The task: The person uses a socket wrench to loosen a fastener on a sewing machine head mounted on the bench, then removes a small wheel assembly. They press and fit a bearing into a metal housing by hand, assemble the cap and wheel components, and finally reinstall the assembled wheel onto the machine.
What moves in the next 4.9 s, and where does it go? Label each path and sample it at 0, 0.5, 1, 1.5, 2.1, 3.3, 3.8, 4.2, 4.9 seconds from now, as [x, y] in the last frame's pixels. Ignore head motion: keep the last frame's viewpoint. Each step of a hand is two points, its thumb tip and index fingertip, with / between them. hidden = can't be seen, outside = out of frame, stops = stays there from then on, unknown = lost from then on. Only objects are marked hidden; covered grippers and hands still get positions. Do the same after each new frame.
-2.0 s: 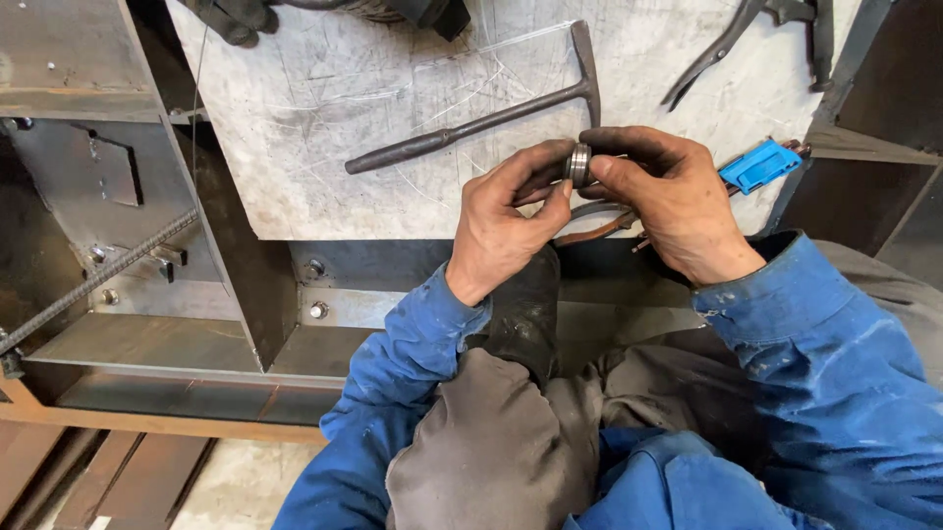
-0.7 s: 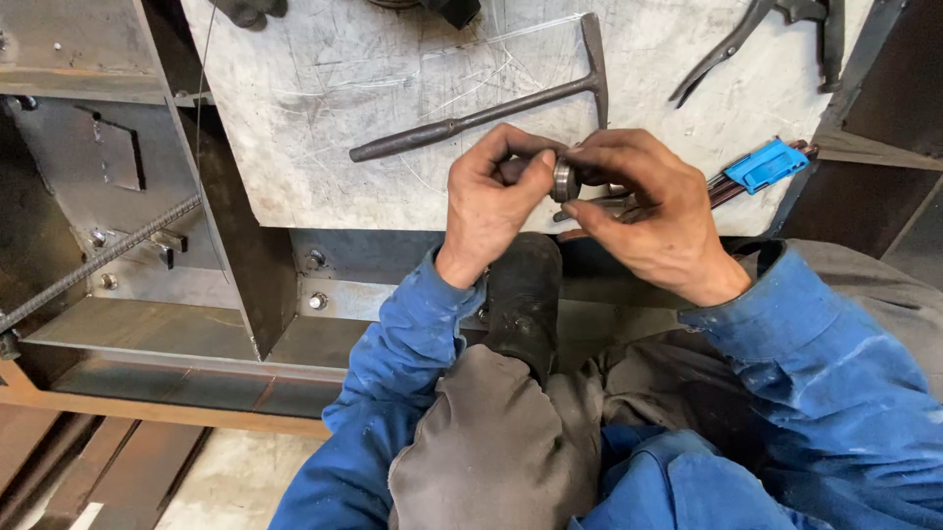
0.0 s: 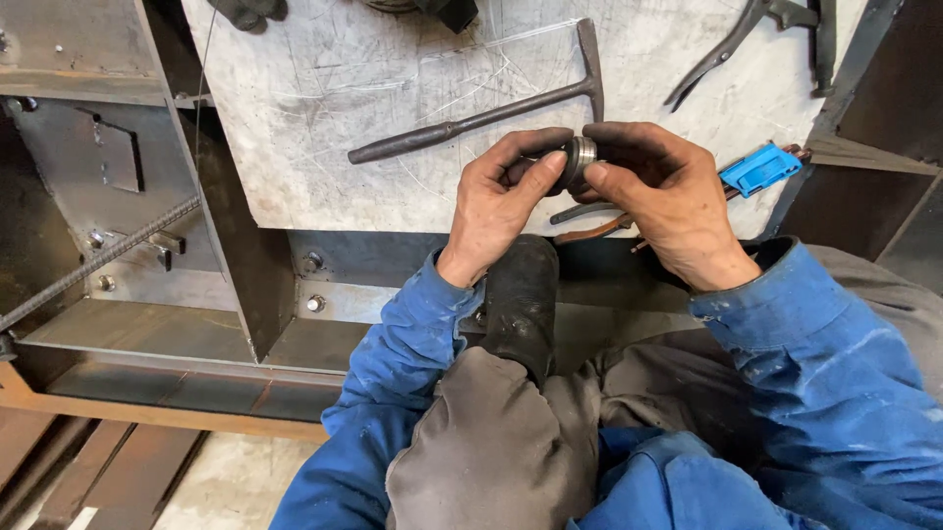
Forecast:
small grooved metal wheel: [581, 160] [583, 157] [574, 162] [577, 168] [575, 165] [571, 158] [569, 163] [569, 164] [550, 133]
left hand: [556, 161]/[565, 135] [553, 160]/[554, 151] [552, 157]/[561, 135] [560, 160]/[570, 157] [557, 160]/[563, 165] [533, 150]/[575, 162] [535, 152]/[561, 165] [541, 159]/[556, 134] [529, 144]/[529, 104]
right hand: [596, 174]/[590, 136] [610, 171]/[593, 127] [590, 183]/[586, 131] [596, 179]/[591, 140] [580, 190]/[580, 140] [566, 188]/[581, 126] [560, 195]/[583, 135] [570, 190]/[584, 128] [580, 181]/[590, 127]

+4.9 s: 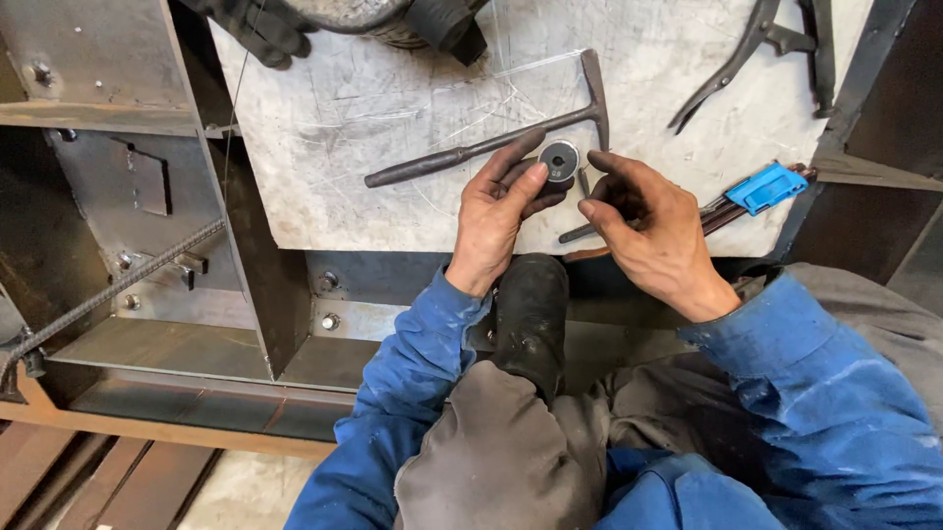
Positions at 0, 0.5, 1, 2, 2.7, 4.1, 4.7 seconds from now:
small grooved metal wheel: [558, 162] [551, 159] [575, 189] [576, 190] [573, 199] [573, 199] [567, 226]
left hand: [538, 172]/[539, 134] [538, 174]/[536, 137] [549, 191]/[578, 166] [561, 205]/[575, 166] [568, 213]/[570, 175] [570, 225]/[575, 182] [576, 252]/[579, 193]
right hand: [587, 207]/[597, 157] [588, 208]/[592, 169] [592, 199]/[595, 164] [590, 211]/[599, 173] [591, 210]/[596, 184] [591, 211]/[597, 202] [587, 219]/[587, 204]

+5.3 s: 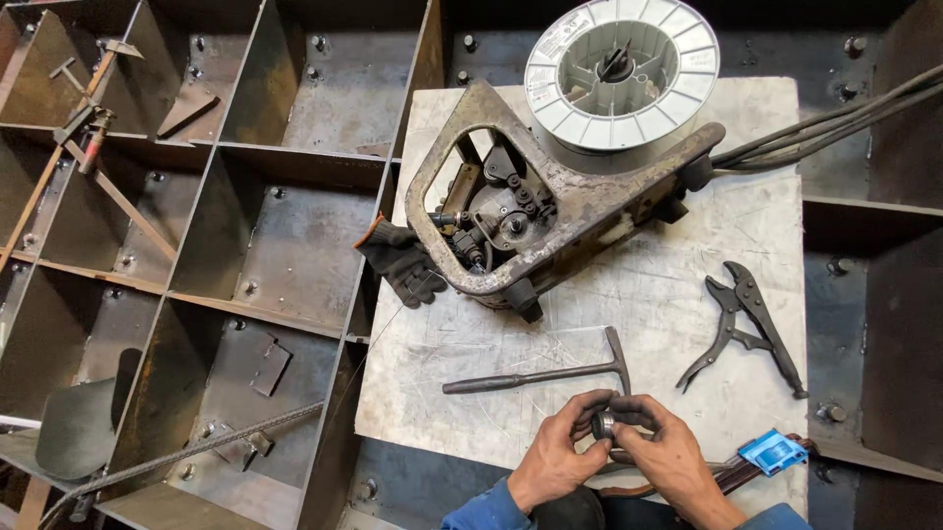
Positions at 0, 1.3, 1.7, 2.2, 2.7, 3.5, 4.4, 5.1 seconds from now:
small grooved metal wheel: [603, 425] [619, 430] [621, 435] [602, 419] [593, 384] [592, 365] stops
left hand: [606, 443]/[609, 394] [618, 445]/[613, 413] [621, 453]/[619, 417] [598, 410]/[602, 405] [568, 373]/[588, 375] [566, 353]/[591, 349] [565, 354]/[590, 360] [566, 358]/[589, 364]
right hand: [616, 424]/[612, 409] [631, 439]/[624, 417] [636, 432]/[627, 420] [613, 435]/[609, 403] [616, 421]/[615, 397] [611, 383]/[610, 361] stops

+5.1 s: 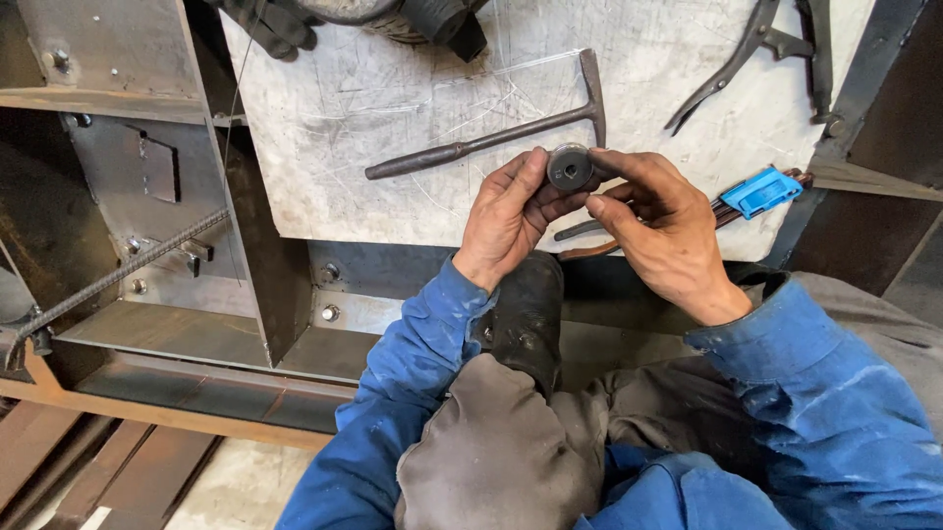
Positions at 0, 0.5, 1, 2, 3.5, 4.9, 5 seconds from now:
small grooved metal wheel: [570, 169] [579, 172] [581, 173] [584, 174] [587, 188] [328, 175] [353, 186]
left hand: [530, 157]/[564, 159] [549, 173]/[553, 174] [556, 179]/[557, 179] [566, 197]/[565, 184] [576, 213]/[576, 166] [265, 250]/[273, 221] [250, 297]/[256, 273]
right hand: [593, 205]/[594, 157] [590, 204]/[597, 153] [593, 204]/[594, 160] [597, 202]/[606, 171] [604, 215]/[606, 161] [338, 177]/[316, 144] [364, 190]/[344, 161]

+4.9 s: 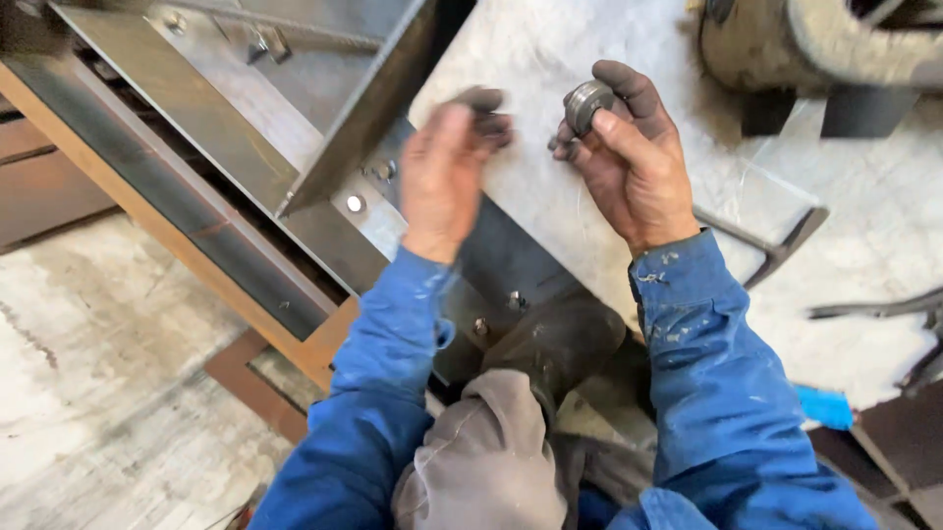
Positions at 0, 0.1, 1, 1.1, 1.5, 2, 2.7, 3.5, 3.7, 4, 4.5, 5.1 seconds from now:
small grooved metal wheel: [588, 107] [591, 136] [595, 259] [582, 259] [546, 266] [542, 265] [544, 263] [554, 266] [553, 267] [570, 281] [583, 281] [581, 268]
thin metal wire: hidden hidden hidden hidden [557, 221] [557, 225] [562, 224] [566, 228] [564, 229] [572, 239] [584, 239] [575, 229]
left hand: [456, 117]/[479, 96] [397, 146]/[416, 128] [523, 281]/[528, 260] [523, 283]/[525, 264] [530, 293]/[536, 294] [532, 293]/[539, 295] [541, 292]/[546, 297] [555, 296]/[560, 300] [544, 278]/[539, 286] [568, 262]/[564, 243] [588, 264]/[589, 253] [578, 251]/[588, 245]
right hand: [604, 121]/[602, 70] [605, 150]/[600, 105] [608, 258]/[595, 234] [597, 260]/[584, 237] [560, 271]/[547, 240] [556, 272]/[545, 241] [554, 278]/[544, 237] [563, 277]/[554, 241] [565, 279]/[560, 242] [582, 286]/[584, 248] [594, 293]/[598, 252] [587, 282]/[603, 249]

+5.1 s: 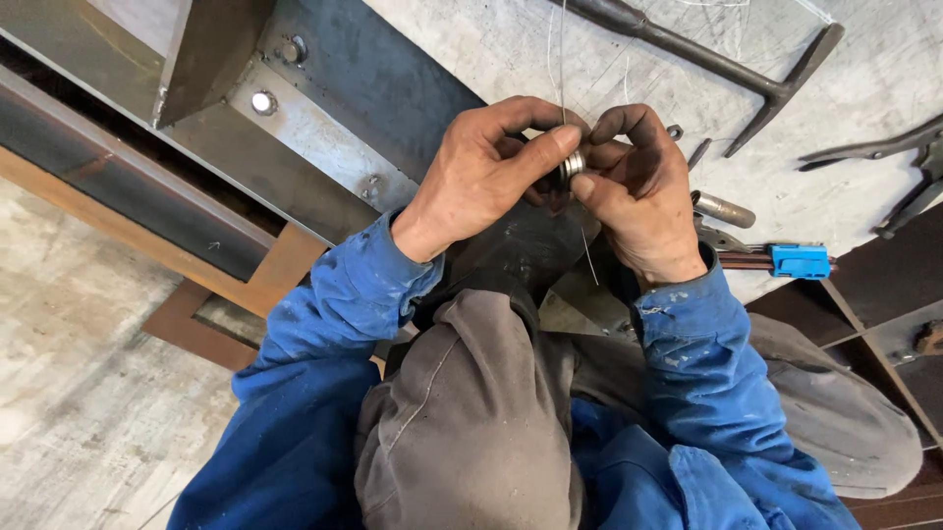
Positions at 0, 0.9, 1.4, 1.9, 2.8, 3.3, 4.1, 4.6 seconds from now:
small grooved metal wheel: [569, 166] [576, 155] [589, 138] [587, 135] [565, 130] [546, 123] [535, 130] [534, 128]
thin metal wire: [563, 106] [562, 97] [575, 82] [563, 77] [556, 72] [559, 59] [558, 69] [587, 65]
left hand: [566, 142]/[578, 131] [562, 134]/[589, 117] [576, 113]/[606, 97] [560, 111]/[591, 90] [531, 124]/[557, 90] [515, 142]/[514, 136] [517, 154]/[511, 139] [538, 163]/[517, 134]
right hand: [578, 185]/[597, 136] [571, 179]/[625, 129] [575, 170]/[636, 114] [567, 166]/[635, 114] [555, 160]/[591, 97] [535, 161]/[570, 100] [535, 167]/[551, 104] [553, 131]/[560, 108]

